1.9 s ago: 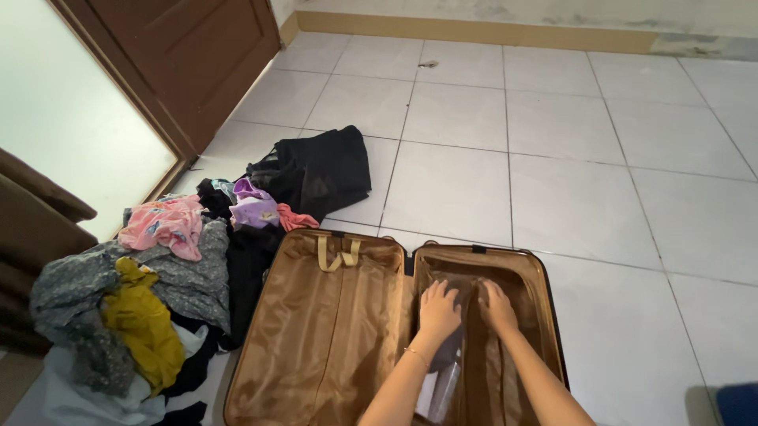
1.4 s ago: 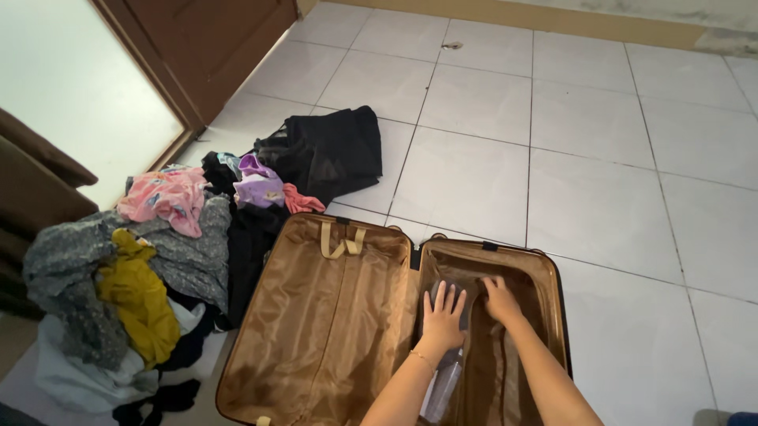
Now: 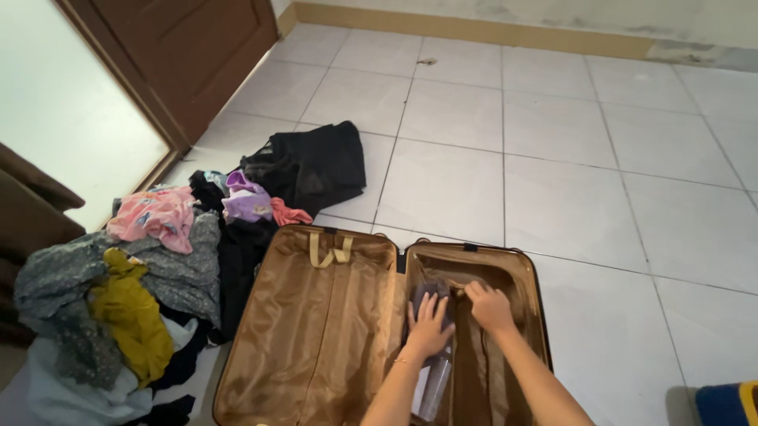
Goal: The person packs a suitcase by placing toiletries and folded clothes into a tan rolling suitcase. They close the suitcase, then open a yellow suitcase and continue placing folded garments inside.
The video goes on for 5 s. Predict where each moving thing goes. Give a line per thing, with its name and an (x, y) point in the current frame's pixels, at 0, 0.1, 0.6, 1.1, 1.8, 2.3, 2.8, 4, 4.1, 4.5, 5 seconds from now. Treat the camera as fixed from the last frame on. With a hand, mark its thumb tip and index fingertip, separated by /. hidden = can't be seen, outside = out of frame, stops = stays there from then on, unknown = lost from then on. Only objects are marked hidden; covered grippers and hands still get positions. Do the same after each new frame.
clear spray bottle with white top: (436, 388) (436, 388) (436, 388) (436, 388) (436, 388) (436, 388) (436, 388) (419, 342) (404, 347) (347, 388) outside
left hand: (454, 327)/(444, 296) (453, 304)/(450, 288) (468, 280)/(470, 282) (464, 267)/(466, 267) (466, 314)/(479, 306) (453, 311)/(456, 302) (441, 315)/(448, 314) (418, 329)/(423, 326) (402, 332)/(408, 328) (353, 398)/(336, 374) outside
right hand: (478, 298)/(469, 289) (479, 302)/(470, 292) (477, 312)/(469, 294) (473, 370)/(460, 359) (459, 340)/(456, 327) (475, 352)/(464, 342) (483, 416)/(480, 417) (448, 353)/(449, 345) (446, 348)/(450, 339) (363, 389)/(363, 361) outside/(325, 406)

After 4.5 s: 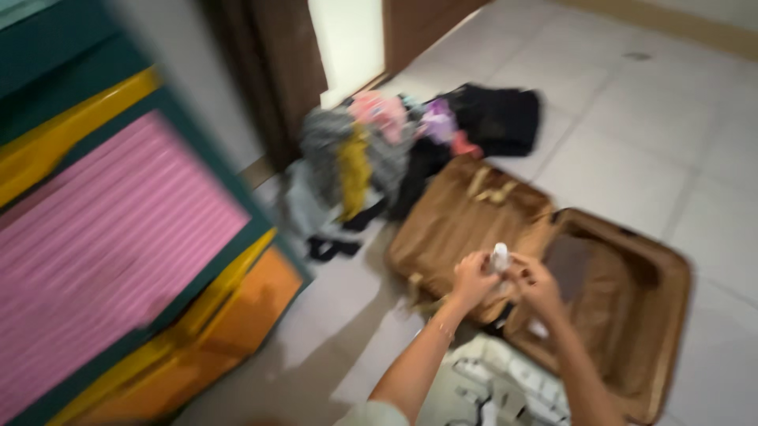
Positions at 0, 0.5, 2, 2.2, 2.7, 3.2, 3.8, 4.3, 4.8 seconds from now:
clear spray bottle with white top: (500, 265) (327, 278) (340, 273) stops
white bottle with wide black cap: (540, 325) (540, 325) (540, 325) (540, 325) (540, 325) (574, 314) (624, 321) (444, 274) (327, 294)
left hand: (502, 274)/(494, 254) (344, 276)/(328, 264) (553, 316)/(554, 307) (556, 325)/(554, 311) (559, 320)/(556, 310) (555, 319)/(547, 303) (567, 306)/(559, 291) (452, 278)/(442, 259) (344, 300)/(325, 282)
right hand: (509, 273)/(515, 258) (476, 278)/(478, 270) (589, 338)/(584, 328) (585, 331)/(580, 319) (547, 318)/(554, 323) (560, 319)/(571, 331) (637, 336)/(629, 335) (489, 290)/(486, 276) (411, 317)/(410, 306)

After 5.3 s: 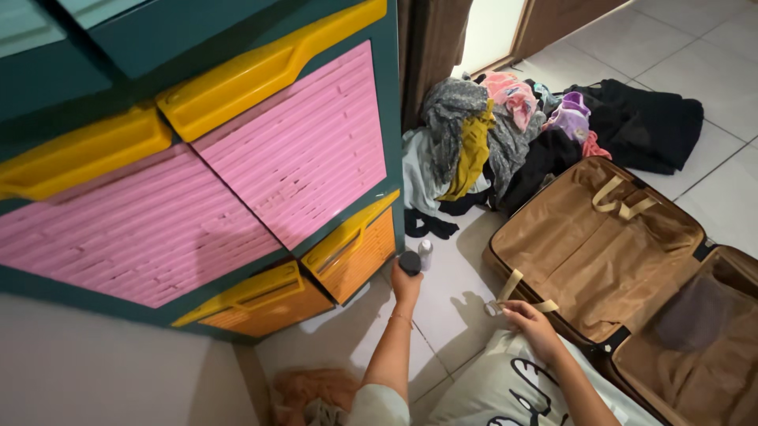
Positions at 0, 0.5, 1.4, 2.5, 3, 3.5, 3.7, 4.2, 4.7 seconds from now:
small white-label bottle with black pump: hidden hidden hidden (707, 341) (715, 368) (687, 365) (625, 316) (425, 267) (393, 282)
left hand: (423, 268)/(407, 254) (423, 266)/(408, 252) (646, 329)/(635, 314) (644, 345)/(650, 334) (650, 345)/(660, 331) (684, 358)/(677, 348) (628, 321)/(627, 311) (438, 275)/(421, 265) (402, 283)/(389, 278)
right hand: (506, 309)/(500, 305) (512, 309)/(506, 304) (699, 370)/(698, 365) (701, 344)/(737, 351) (719, 362)/(707, 371) (700, 382)/(688, 380) (638, 348)/(626, 345) (496, 323)/(499, 312) (509, 327)/(503, 316)

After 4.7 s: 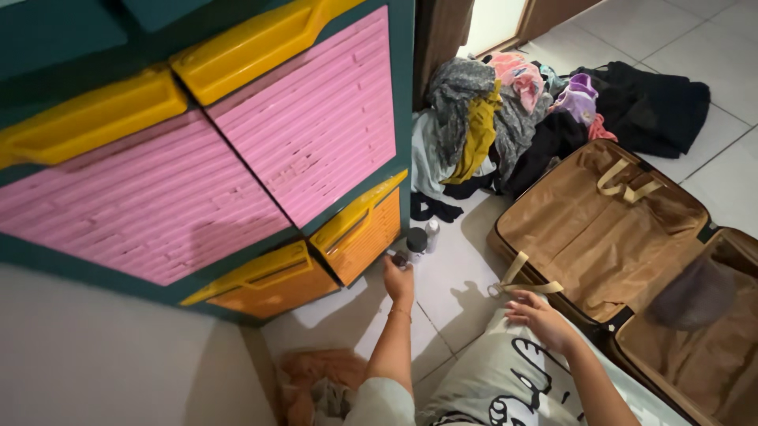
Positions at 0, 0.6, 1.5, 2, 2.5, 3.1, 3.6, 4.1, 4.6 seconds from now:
dark rectangular bottle with white label: hidden hidden hidden hidden hidden outside (683, 311) (503, 261) (468, 220)
left hand: (410, 262)/(397, 257) (481, 262)/(470, 259) (660, 331)/(663, 310) (661, 334)/(658, 313) (658, 335)/(655, 314) (660, 328)/(665, 316) (663, 289)/(649, 276) (500, 252)/(495, 214) (471, 225)/(472, 208)
right hand: (516, 303)/(509, 293) (535, 297)/(531, 290) (697, 339)/(701, 327) (674, 320)/(694, 309) (673, 333)/(674, 329) outside (694, 346)/(718, 327) (513, 303)/(520, 275) (510, 310)/(513, 301)

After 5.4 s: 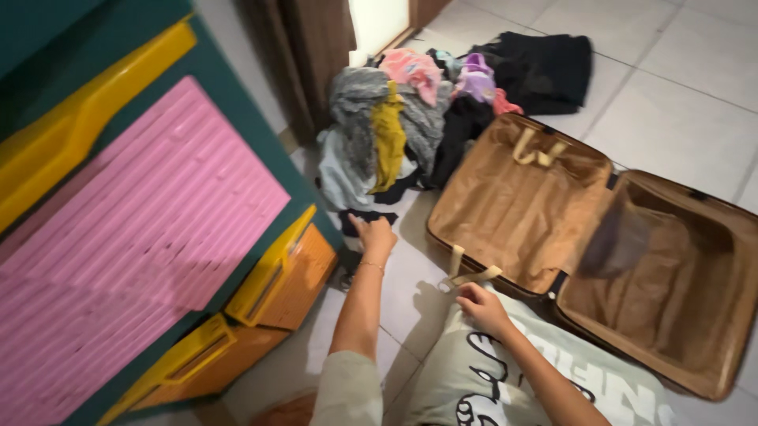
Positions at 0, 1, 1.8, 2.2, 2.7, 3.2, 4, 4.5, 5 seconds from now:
navy toiletry pouch: (617, 241) (617, 241) (614, 258) (616, 260) (695, 307) (649, 302) (409, 277) (376, 283) (380, 291)
left hand: (386, 230)/(381, 223) (588, 296)/(591, 274) (586, 300)/(591, 269) (585, 300)/(593, 272) (586, 303)/(591, 280) (619, 299)/(613, 286) (401, 268)/(403, 261) (377, 279)/(376, 263) (446, 280)/(439, 264)
right hand: (458, 300)/(458, 294) (619, 297)/(614, 290) (612, 274)/(612, 267) (613, 274)/(606, 270) (710, 320)/(731, 319) (666, 329)/(679, 324) (528, 295)/(524, 289) (536, 284)/(531, 282) (563, 305)/(557, 303)

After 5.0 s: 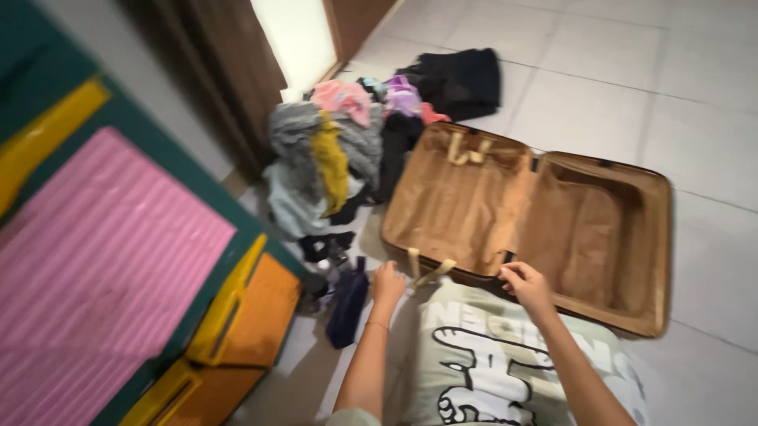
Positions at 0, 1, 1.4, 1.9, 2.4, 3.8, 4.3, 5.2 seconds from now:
tan rolling suitcase: (526, 222) (526, 222) (507, 219) (514, 220) (584, 232) (555, 209) (535, 213) (542, 214)
left hand: (404, 275)/(395, 262) (465, 219)/(446, 207) (546, 257)/(529, 232) (551, 263)/(542, 243) (549, 257)/(546, 238) (492, 220)/(492, 219) (464, 233)/(466, 246) (495, 254)/(469, 241)
right hand: (506, 270)/(501, 270) (530, 257)/(531, 255) (622, 285)/(647, 282) (664, 269)/(671, 275) outside (557, 238)/(570, 216) (519, 260)/(530, 238) (515, 290)/(535, 241)

